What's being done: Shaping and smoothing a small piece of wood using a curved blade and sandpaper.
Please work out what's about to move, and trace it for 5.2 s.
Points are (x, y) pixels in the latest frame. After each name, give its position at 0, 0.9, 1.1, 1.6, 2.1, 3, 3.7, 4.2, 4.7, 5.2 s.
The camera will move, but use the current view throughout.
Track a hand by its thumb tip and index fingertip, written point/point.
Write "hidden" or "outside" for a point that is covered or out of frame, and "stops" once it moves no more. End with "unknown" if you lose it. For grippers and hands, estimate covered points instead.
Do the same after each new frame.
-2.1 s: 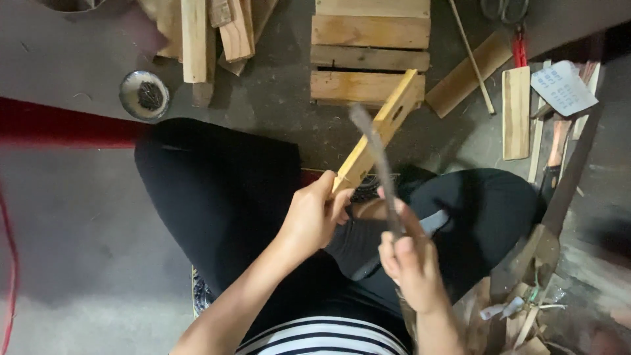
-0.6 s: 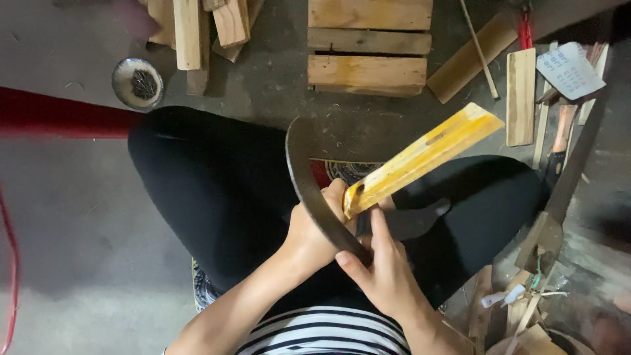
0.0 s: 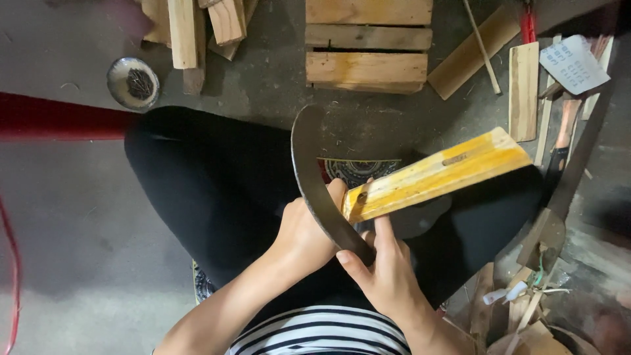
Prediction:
yellow wooden slat with holes: (432, 177) (442, 206) (443, 217) (452, 211) (376, 134) (350, 171) (389, 239) (353, 208) (345, 214) (380, 218)
curved sickle blade: (321, 205) (317, 218) (311, 223) (318, 232) (365, 215) (399, 179) (512, 177) (367, 191) (362, 197) (356, 214)
left hand: (355, 224)/(343, 200) (362, 232)/(347, 209) (363, 221)/(348, 208) (359, 225)/(349, 207) (332, 201)/(326, 199) (375, 181)/(409, 204) (403, 255)/(409, 266) (361, 225)/(353, 206) (336, 230)/(340, 199) (330, 219)/(338, 198)
right hand: (340, 247)/(371, 191) (339, 261)/(374, 200) (334, 270)/(368, 208) (334, 274)/(366, 220) (380, 268)/(370, 218) (386, 226)/(391, 202) (455, 223)/(447, 205) (391, 244)/(430, 181) (384, 253)/(425, 187) (376, 270)/(416, 207)

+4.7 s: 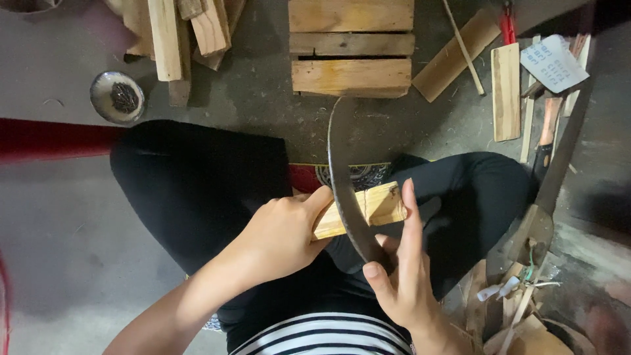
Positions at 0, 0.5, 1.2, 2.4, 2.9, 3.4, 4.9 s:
yellow wooden slat with holes: (333, 219) (368, 222) (339, 204) (339, 192) (364, 229) (349, 149) (411, 183)
curved sickle blade: (348, 202) (344, 219) (350, 187) (419, 182) (475, 169) (412, 175) (297, 228)
left hand: (325, 236)/(328, 205) (318, 225)/(326, 204) (331, 219)/(322, 197) (294, 176)/(311, 175) (301, 222)/(310, 245) (309, 178)/(323, 190) (333, 184)/(341, 221)
right hand: (371, 258)/(410, 189) (364, 274)/(402, 209) (368, 231)/(396, 175) (387, 227)/(388, 208) (430, 223)/(432, 221) (414, 245)/(415, 186) (337, 277)/(347, 221)

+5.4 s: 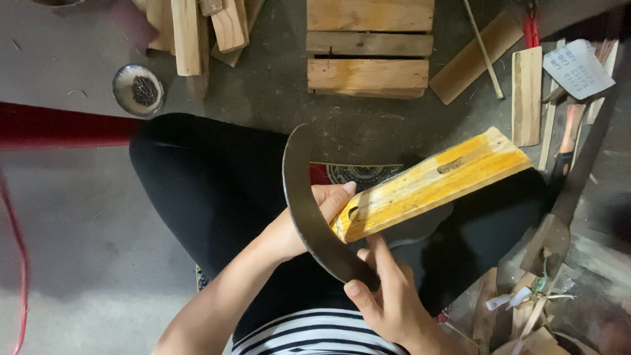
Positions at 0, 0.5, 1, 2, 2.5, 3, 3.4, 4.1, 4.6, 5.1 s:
yellow wooden slat with holes: (427, 187) (434, 190) (443, 212) (372, 160) (342, 150) (347, 157) (330, 147) (366, 205) (377, 197) (372, 194)
curved sickle blade: (311, 227) (312, 229) (306, 248) (339, 204) (386, 188) (374, 182) (429, 175) (460, 172) (498, 164) (354, 192)
left hand: (347, 183)/(355, 224) (350, 186)/(354, 228) (354, 202)/(353, 244) (325, 185)/(344, 211) (317, 183)/(346, 203) (328, 200)/(349, 209) (317, 189)/(342, 189) (359, 207)/(332, 162) (376, 212)/(376, 201) (343, 215)/(349, 203)
right hand: (349, 279)/(356, 228) (348, 280)/(365, 219) (348, 298)/(363, 243) (356, 256)/(369, 211) (370, 251)/(379, 214) (360, 233)/(365, 227) (391, 221)/(395, 219) (409, 216)/(411, 210) (440, 218)/(472, 175) (379, 244)/(433, 184)

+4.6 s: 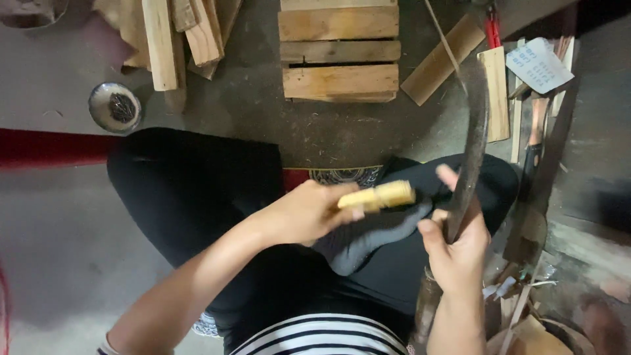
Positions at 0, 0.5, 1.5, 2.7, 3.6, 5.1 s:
yellow wooden slat with holes: (360, 200) (355, 197) (333, 181) (347, 200) (345, 209) (362, 194)
curved sickle blade: (472, 163) (335, 197) (376, 169) (338, 190) (320, 205) (466, 159)
left hand: (359, 215)/(359, 204) (327, 219)/(333, 208) (329, 199)/(329, 187) (323, 218)/(328, 199) (312, 242)/(315, 223) (203, 183)/(260, 162)
right hand: (421, 217)/(449, 174) (361, 246)/(411, 185) (382, 218)/(400, 177) (356, 241)/(396, 182) (340, 251)/(377, 197) (431, 209)/(423, 197)

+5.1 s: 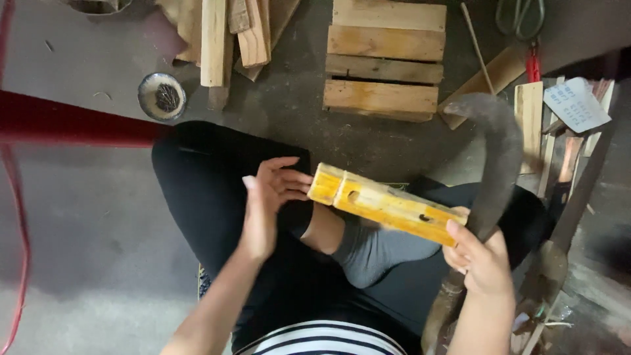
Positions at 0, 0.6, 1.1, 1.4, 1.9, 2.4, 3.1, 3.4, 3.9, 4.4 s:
yellow wooden slat with holes: (386, 205) (401, 214) (403, 162) (421, 170) (432, 190) (436, 202) (417, 199) (368, 158) (337, 140) (350, 149)
curved sickle blade: (496, 182) (520, 172) (383, 210) (338, 207) (335, 211) (325, 230) (311, 249) (344, 227) (628, 226) (570, 183)
left hand: (247, 175)/(296, 162) (351, 191)/(342, 194) (356, 176)/(368, 209) (355, 185)/(364, 220) (359, 189)/(364, 226) (360, 199)/(364, 237) (338, 206)/(340, 234) (315, 182)/(332, 213) (304, 166)/(320, 192) (326, 166)/(329, 177)
right hand: (456, 227)/(447, 215) (468, 221)/(465, 210) (399, 257)/(428, 202) (363, 257)/(401, 203) (361, 267)/(393, 210) (356, 286)/(378, 231) (340, 296)/(367, 242) (378, 291)/(376, 226) (570, 250)/(576, 222) (549, 214)/(570, 195)

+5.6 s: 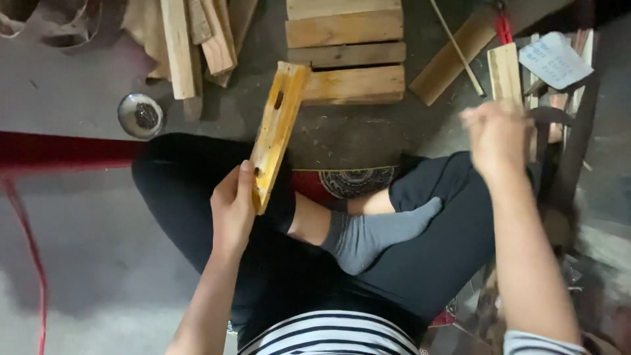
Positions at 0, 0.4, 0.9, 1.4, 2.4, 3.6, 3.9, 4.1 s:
yellow wooden slat with holes: (275, 135) (280, 132) (260, 138) (318, 170) (221, 37) (218, 41) (264, 17) (338, 52)
thin wooden stick: (454, 41) (454, 41) (454, 41) (454, 41) (454, 41) (456, 32) (451, 45) (440, 55)
left hand: (244, 159)/(262, 191) (244, 162)/(257, 195) (221, 170)/(242, 204) (278, 181)/(276, 195) (218, 139)/(203, 135) (238, 82)/(202, 66) (267, 78)/(236, 43) (310, 104)/(304, 58)
right hand: (467, 112)/(472, 120) (432, 115)/(439, 116) (355, 132)/(356, 137) (369, 169)/(370, 125) (276, 102)/(279, 74) (473, 81)/(475, 75) (458, 88)/(459, 88) (448, 101)/(451, 98)

